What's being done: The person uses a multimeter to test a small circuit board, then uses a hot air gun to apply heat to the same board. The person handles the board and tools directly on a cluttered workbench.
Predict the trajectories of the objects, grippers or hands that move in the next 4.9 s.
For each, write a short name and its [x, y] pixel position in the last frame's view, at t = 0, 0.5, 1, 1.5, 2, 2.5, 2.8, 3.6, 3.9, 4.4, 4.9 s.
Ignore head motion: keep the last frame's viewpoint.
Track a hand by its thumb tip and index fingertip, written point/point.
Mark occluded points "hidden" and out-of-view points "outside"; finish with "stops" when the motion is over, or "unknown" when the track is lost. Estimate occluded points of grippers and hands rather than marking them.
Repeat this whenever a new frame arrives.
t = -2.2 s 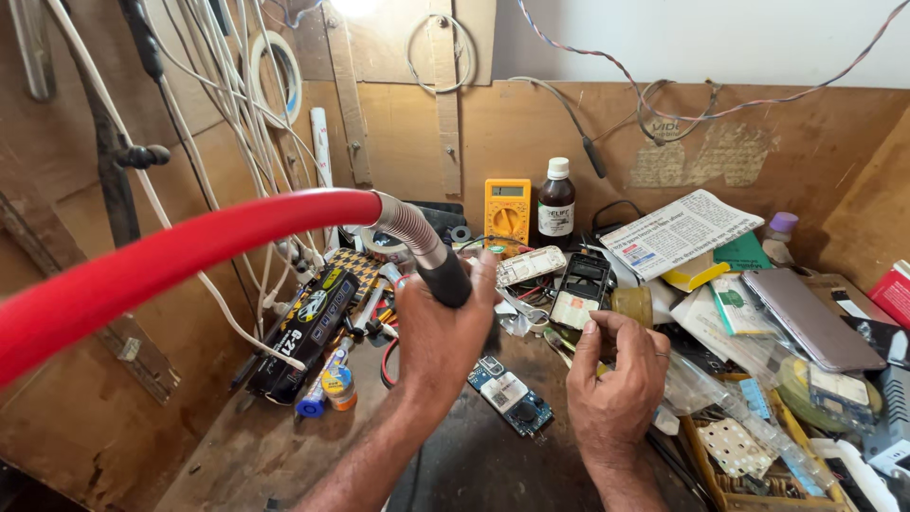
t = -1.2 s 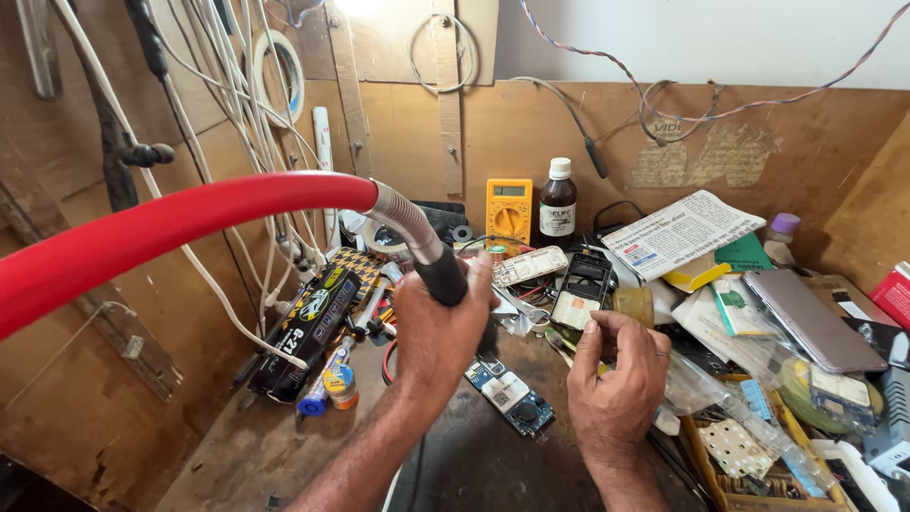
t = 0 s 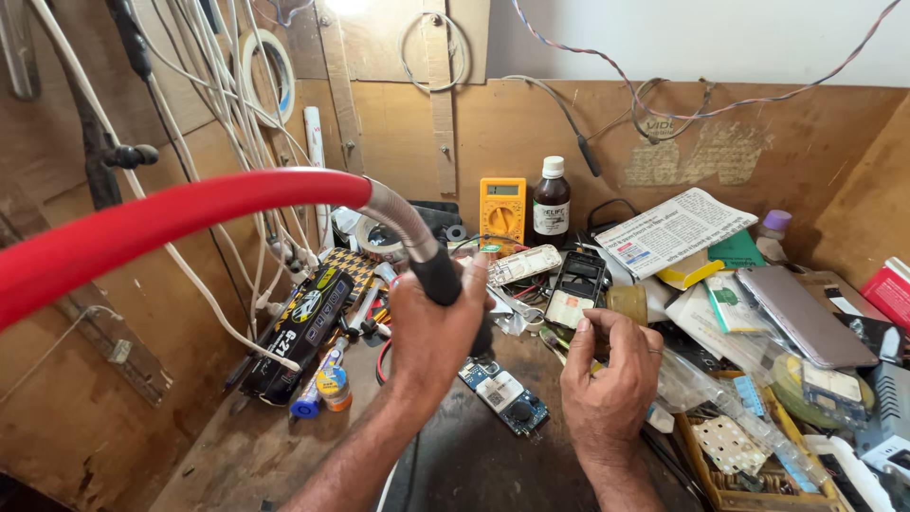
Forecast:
left hand: [486, 259]/[487, 287] [474, 252]/[477, 285] [475, 252]/[479, 280] [472, 254]/[476, 286] [474, 251]/[476, 283] [470, 253]/[470, 276] [477, 258]/[474, 291] [477, 256]/[474, 289] stops

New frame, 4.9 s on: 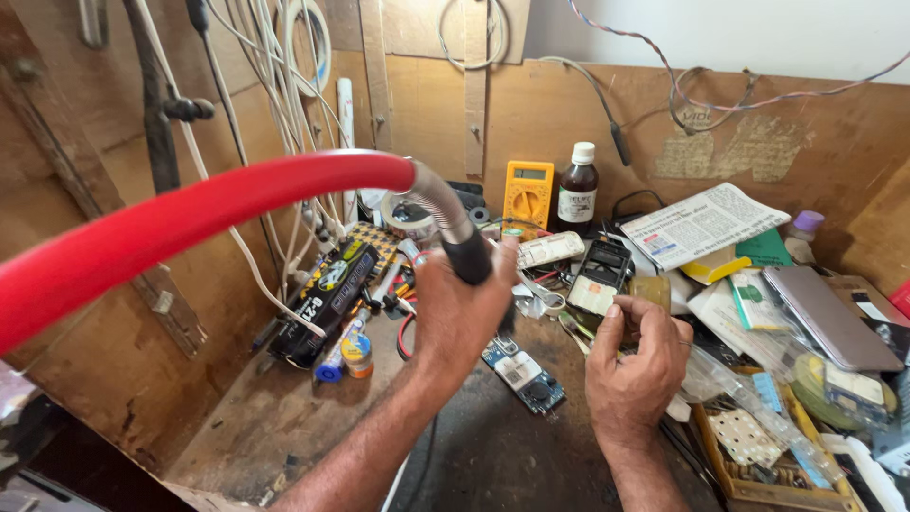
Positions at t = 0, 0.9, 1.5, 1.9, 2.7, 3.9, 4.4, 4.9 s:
black hot air gun with red hose: [469, 259] [459, 248] [459, 243] [472, 261] [457, 257] [464, 259] [458, 256] [451, 251]

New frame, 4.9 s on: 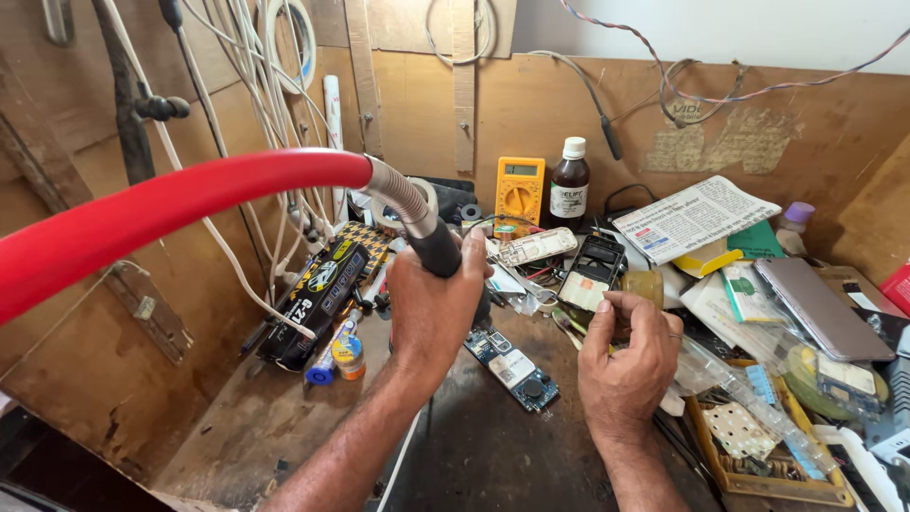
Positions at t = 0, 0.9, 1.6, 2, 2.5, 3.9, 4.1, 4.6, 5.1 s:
black hot air gun with red hose: [437, 250] [451, 247] [458, 248] [456, 241] [455, 250] [458, 255] [449, 251] stops
left hand: [480, 237]/[482, 269] [497, 240]/[498, 274] [496, 235]/[498, 263] [494, 234]/[494, 258] [499, 234]/[502, 268] [499, 238]/[500, 268] [497, 238]/[499, 264] [491, 237]/[495, 265] [493, 237]/[494, 271]

